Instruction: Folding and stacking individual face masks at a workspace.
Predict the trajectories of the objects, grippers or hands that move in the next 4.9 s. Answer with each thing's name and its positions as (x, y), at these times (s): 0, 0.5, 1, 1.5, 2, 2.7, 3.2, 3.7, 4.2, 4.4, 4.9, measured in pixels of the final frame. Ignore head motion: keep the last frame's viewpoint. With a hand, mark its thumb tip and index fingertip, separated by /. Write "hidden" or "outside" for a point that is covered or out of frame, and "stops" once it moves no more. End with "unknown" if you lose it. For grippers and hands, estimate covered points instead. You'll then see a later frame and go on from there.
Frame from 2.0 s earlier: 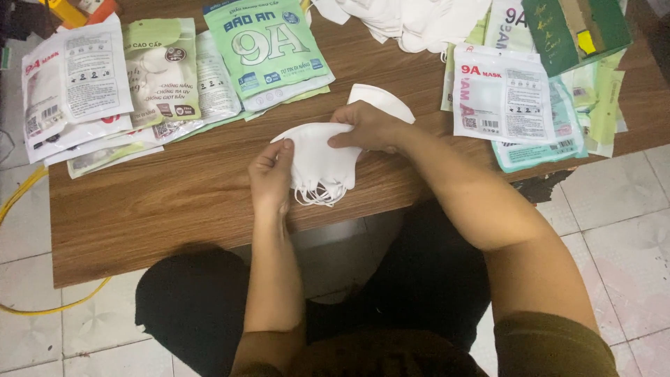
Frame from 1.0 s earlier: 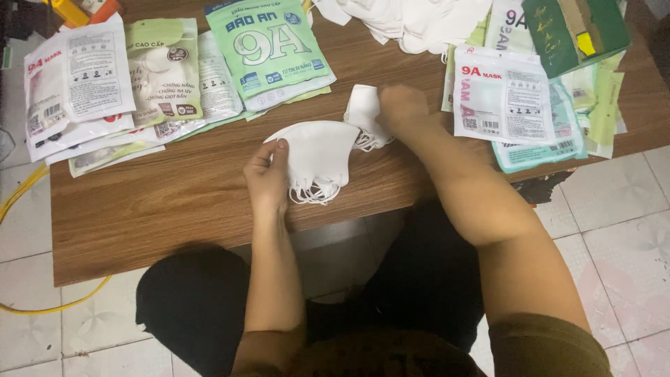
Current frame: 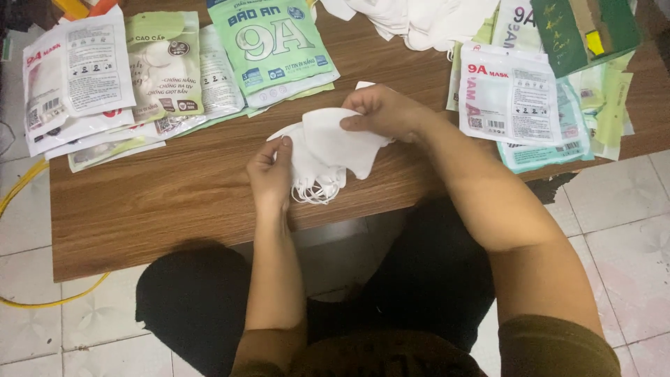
stack of white face masks: (312, 164) (318, 167) (323, 165) (309, 146) (306, 143) (297, 149) (297, 136) stops
white folded face mask: (343, 138) (329, 151) (330, 152) hidden hidden hidden hidden hidden hidden hidden hidden
white folded face mask: hidden (386, 101) (386, 101) (386, 101) (404, 85) (357, 86) stops
left hand: (286, 142)/(290, 139) (292, 140)/(296, 137) (303, 144)/(301, 139) (277, 137)/(282, 130) (279, 138)/(268, 123) (266, 145)/(268, 130) (247, 130)/(270, 115) (246, 137)/(253, 113) (246, 143)/(267, 117) (242, 142)/(268, 116) (239, 127)/(279, 123)
right hand: (347, 126)/(341, 123) (340, 133)/(340, 132) (334, 133)/(336, 128) (359, 138)/(351, 114) (381, 113)/(373, 83) (333, 147)/(306, 86) (314, 156)/(319, 140) (308, 154)/(319, 136) (309, 152)/(322, 139) (304, 149)/(317, 140) (306, 132)/(301, 120)

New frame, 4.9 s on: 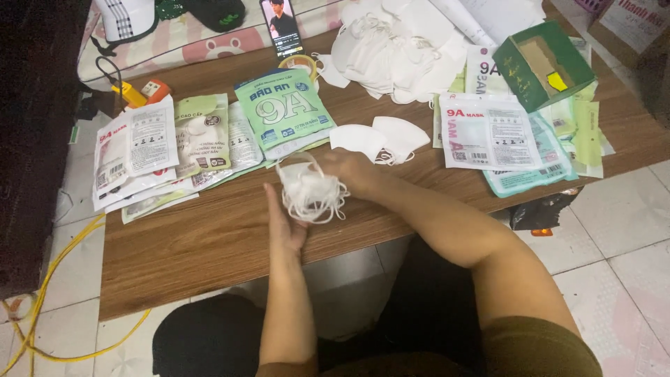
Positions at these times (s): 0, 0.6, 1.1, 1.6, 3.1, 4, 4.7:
stack of white face masks: (311, 190) (324, 205) (312, 189) (299, 197) (300, 202) stops
left hand: (261, 181)/(295, 177) (315, 201)/(311, 187) (274, 181)/(285, 167) (265, 179)/(278, 184) (272, 174)/(290, 181) (270, 180)/(290, 182) (273, 172)/(296, 178)
right hand: (317, 182)/(313, 172) (323, 191)/(314, 153) (312, 184)/(315, 178) (308, 179)/(302, 183) (310, 177)/(303, 176) (310, 184)/(303, 179) (316, 187)/(295, 160)

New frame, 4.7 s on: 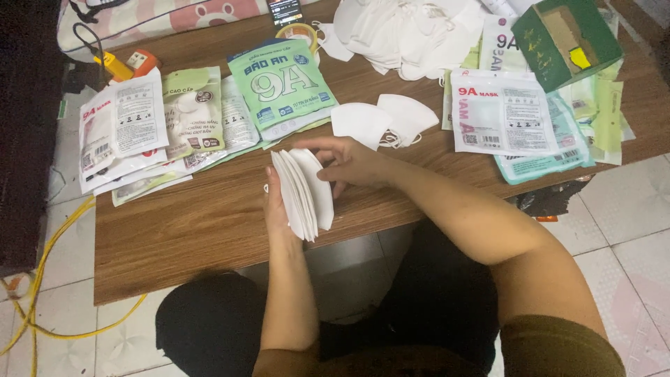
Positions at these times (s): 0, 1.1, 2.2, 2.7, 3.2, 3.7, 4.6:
stack of white face masks: (301, 194) (306, 196) (311, 199) (309, 197) (313, 198) (318, 202) (318, 201)
left hand: (272, 159)/(297, 166) (274, 168)/(291, 172) (280, 170)/(294, 165) (281, 168)/(296, 170) (283, 164)/(300, 170) (287, 170)/(299, 168) (287, 170)/(302, 169)
right hand: (319, 175)/(296, 145) (318, 163)/(301, 145) (312, 175)/(304, 161) (317, 172)/(300, 147) (314, 171)/(302, 154) (308, 168)/(304, 165) (309, 173)/(303, 162)

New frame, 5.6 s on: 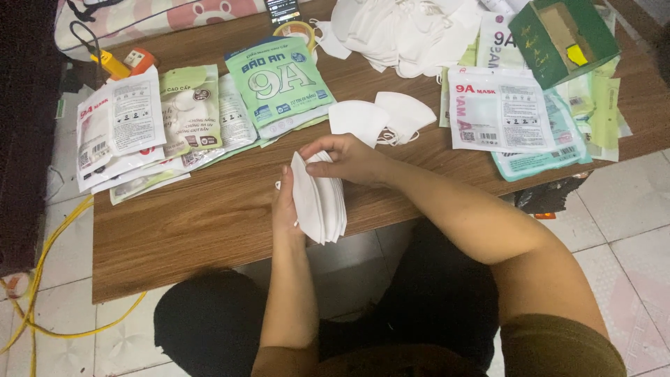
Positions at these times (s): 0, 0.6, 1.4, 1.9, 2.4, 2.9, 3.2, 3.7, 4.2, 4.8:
stack of white face masks: (317, 199) (316, 196) (305, 163) (230, 178) (171, 211) (129, 273) (188, 259) (237, 236) (271, 220) (337, 198)
white and pink 9A mask pouch: (497, 110) (497, 110) (497, 110) (511, 119) (390, 205) (302, 224) (304, 209) (279, 204) (244, 243) (244, 243)
left hand: (286, 170)/(300, 165) (286, 167)/(299, 163) (302, 176)/(297, 163) (238, 187)/(246, 185) (175, 220)/(187, 218) (136, 279)/(152, 268) (198, 267)/(205, 259) (240, 248)/(246, 246) (268, 234)/(270, 234) (326, 205)/(315, 200)
right hand: (310, 170)/(303, 155) (315, 167)/(304, 149) (325, 153)/(322, 133) (458, 130)/(460, 128) (359, 171)/(352, 140) (296, 206)/(291, 189) (299, 204)/(299, 180) (273, 212)/(276, 183) (314, 162)/(297, 170) (346, 198)/(332, 184)

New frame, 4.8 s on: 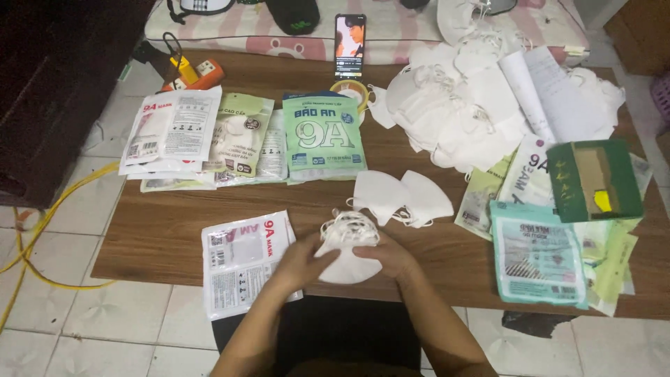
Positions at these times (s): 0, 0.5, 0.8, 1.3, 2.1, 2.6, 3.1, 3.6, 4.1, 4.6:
stack of white face masks: (349, 249) (359, 234) (362, 233) (316, 248) (316, 257) hidden hidden hidden hidden hidden
white and pink 9A mask pouch: (248, 263) (252, 254) (249, 259) (268, 262) (264, 264) (311, 264) (288, 245) (294, 139) (310, 128) (301, 145)
left hand: (337, 255)/(327, 244) (303, 255)/(278, 234) (285, 254)/(282, 242) (300, 254)/(295, 240) (299, 258)/(293, 238) (321, 273)/(314, 258) (265, 249)/(260, 247) (289, 231)/(283, 220) (302, 248)/(299, 233) (304, 247)/(303, 235)
right hand: (356, 251)/(347, 232) (373, 236)/(362, 224) (374, 233)/(361, 222) (326, 252)/(321, 236) (321, 267)/(316, 255) (316, 266)/(317, 254) (340, 215)/(354, 198) (317, 150)/(329, 139) (325, 134)/(346, 121) (311, 152)/(329, 144)

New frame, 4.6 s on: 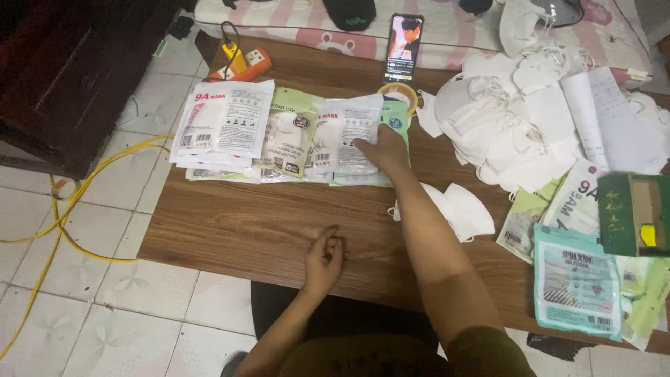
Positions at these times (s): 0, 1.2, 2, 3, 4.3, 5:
white folded face mask: (422, 205) (398, 267) (412, 272) hidden hidden hidden
white folded face mask: (468, 212) (468, 212) (459, 229) (408, 274) (406, 276) hidden
white folded face mask: hidden hidden hidden (463, 230) (439, 237) (397, 279)
white and pink 9A mask pouch: (347, 135) (353, 152) stops
left hand: (340, 242)/(340, 229) (361, 252)/(359, 237) (380, 251)/(385, 253) (371, 249)/(381, 252) (376, 253)/(383, 254) (372, 254)/(382, 256)
right hand: (356, 142)/(373, 135) (403, 265)/(403, 256) (455, 234)/(461, 219) (403, 261)/(405, 263) (445, 239)/(450, 227) (395, 269)/(400, 259)

